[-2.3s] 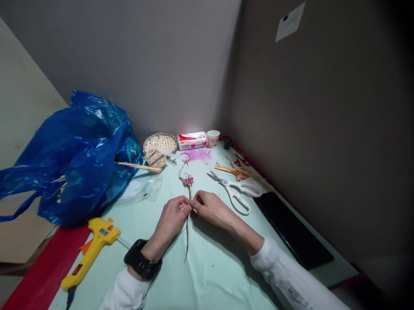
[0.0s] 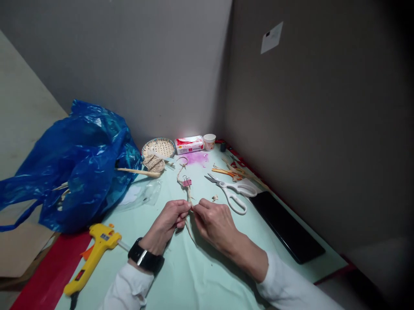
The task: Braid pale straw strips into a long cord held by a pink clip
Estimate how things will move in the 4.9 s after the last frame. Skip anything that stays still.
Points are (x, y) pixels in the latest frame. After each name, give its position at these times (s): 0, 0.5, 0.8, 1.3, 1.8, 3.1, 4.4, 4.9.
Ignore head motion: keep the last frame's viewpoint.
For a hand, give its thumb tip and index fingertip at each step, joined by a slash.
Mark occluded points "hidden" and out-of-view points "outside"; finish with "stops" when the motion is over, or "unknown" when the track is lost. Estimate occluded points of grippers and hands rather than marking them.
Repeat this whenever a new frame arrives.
left hand: (195, 205)/(187, 211) (195, 209)/(191, 213) (194, 211)/(191, 215) (186, 211)/(188, 220) (196, 211)/(196, 220) (196, 211)/(192, 212) (197, 209)/(194, 213) (194, 207)/(197, 208)
right hand: (197, 214)/(196, 216) (199, 201)/(196, 197) (192, 204)/(191, 213) (194, 206)/(192, 215) (194, 203)/(192, 210) (196, 216)/(195, 217) (195, 203)/(193, 209) (194, 203)/(192, 204)

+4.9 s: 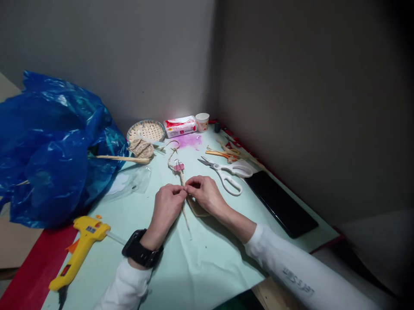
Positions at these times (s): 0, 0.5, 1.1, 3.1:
right hand: (186, 188)/(184, 189) (188, 192)/(184, 192) (188, 189)/(186, 195) (26, 189)/(32, 184)

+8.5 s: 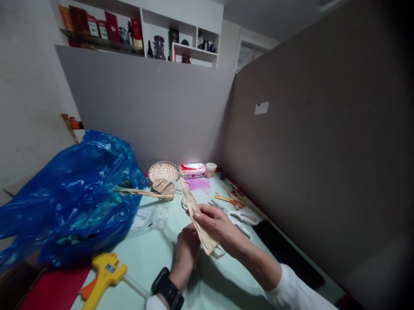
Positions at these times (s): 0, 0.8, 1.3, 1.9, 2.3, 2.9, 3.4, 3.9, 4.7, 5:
braided pale straw cord: (185, 207) (201, 222) (201, 231) (200, 241) (198, 243) (198, 243) (200, 237) (202, 227) (201, 229) (200, 225)
wide pale straw husk: (199, 222) (218, 227) (210, 234) (208, 235) (206, 235) (206, 237) (206, 234) (206, 238) (206, 239) (207, 241)
thin pale straw strip: hidden hidden hidden hidden hidden hidden (216, 235) (289, 186) hidden hidden
left hand: (206, 223)/(204, 222) (209, 232)/(205, 236) (207, 224)/(205, 238) (216, 233)/(209, 240) (214, 237)/(211, 236) (213, 237)/(210, 239) (213, 239)/(210, 240) (212, 238)/(208, 243) (212, 236)/(208, 241) (212, 234)/(208, 241)
right hand: (194, 214)/(190, 219) (220, 224)/(213, 218) (213, 232)/(212, 220) (213, 233)/(211, 225) (213, 235)/(209, 226) (214, 237)/(211, 231) (218, 230)/(216, 221) (287, 200)/(295, 189) (217, 232)/(212, 231) (208, 237)/(208, 237)

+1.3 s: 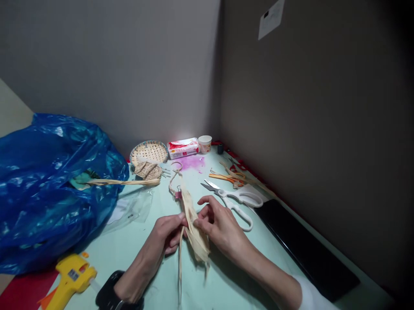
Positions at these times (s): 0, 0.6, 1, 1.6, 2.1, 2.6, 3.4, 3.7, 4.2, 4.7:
braided pale straw cord: (181, 224) (179, 237) (177, 238) (178, 238) (180, 230) (184, 218) (181, 220) (181, 215) (181, 213) (181, 209)
wide pale straw husk: (193, 226) (190, 228) (189, 227) (189, 229) (187, 227) (188, 231) (188, 233) (190, 234) (193, 234) (194, 229)
thin pale straw strip: hidden hidden hidden hidden (199, 229) (318, 153) hidden hidden hidden hidden
left hand: (187, 215)/(187, 231) (199, 226)/(193, 232) (198, 230)/(197, 226) (197, 230)/(195, 230) (197, 232)/(194, 232) (195, 231)/(191, 236) (195, 229)/(191, 234) (195, 227)/(192, 234) (199, 232)/(196, 234) (195, 228)/(193, 232)
right hand: (198, 222)/(197, 207) (199, 223)/(196, 214) (198, 226)/(194, 215) (199, 228)/(196, 221) (201, 222)/(200, 210) (312, 178)/(332, 157) (200, 225)/(195, 223) (190, 230)/(192, 229) (199, 229)/(195, 227) (204, 222)/(200, 219)

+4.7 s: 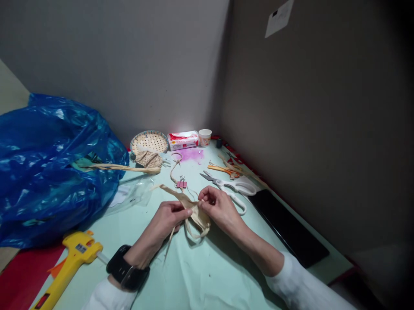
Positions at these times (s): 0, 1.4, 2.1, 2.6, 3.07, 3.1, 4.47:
wide pale straw husk: (195, 211) (193, 214) (193, 214) (202, 196) (191, 213) (191, 212) hidden
left hand: (196, 210)/(193, 214) (194, 214)/(195, 215) (192, 215)/(194, 215) (197, 214)/(193, 219) (195, 213)/(194, 217) (195, 214)/(195, 216) (196, 217)/(189, 222)
right hand: (204, 205)/(200, 203) (197, 213)/(194, 211) (196, 214)/(191, 211) (205, 204)/(204, 200) (196, 212)/(193, 207) (196, 212)/(193, 208) unknown

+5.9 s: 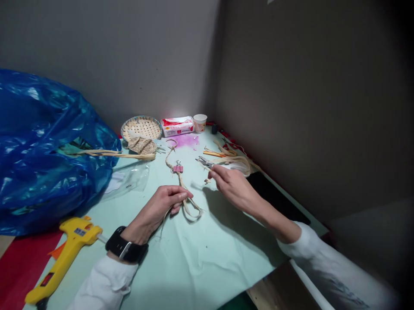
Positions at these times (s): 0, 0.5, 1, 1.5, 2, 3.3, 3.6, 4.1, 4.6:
narrow pale straw strip: (189, 214) (188, 212) (184, 210) (184, 208) (180, 208) (180, 207) (183, 211) (186, 207) (182, 215)
left hand: (191, 195)/(192, 197) (191, 191)/(182, 176) (189, 194)/(182, 192) (185, 185)/(182, 195) (189, 185)/(184, 195) stops
right hand: (211, 177)/(209, 184) (189, 191)/(190, 197) (194, 188)/(194, 196) (201, 198)/(193, 203) (187, 188)/(187, 193) (193, 188)/(191, 190) (192, 190)/(191, 192) (195, 186)/(194, 189) (197, 186)/(195, 190)

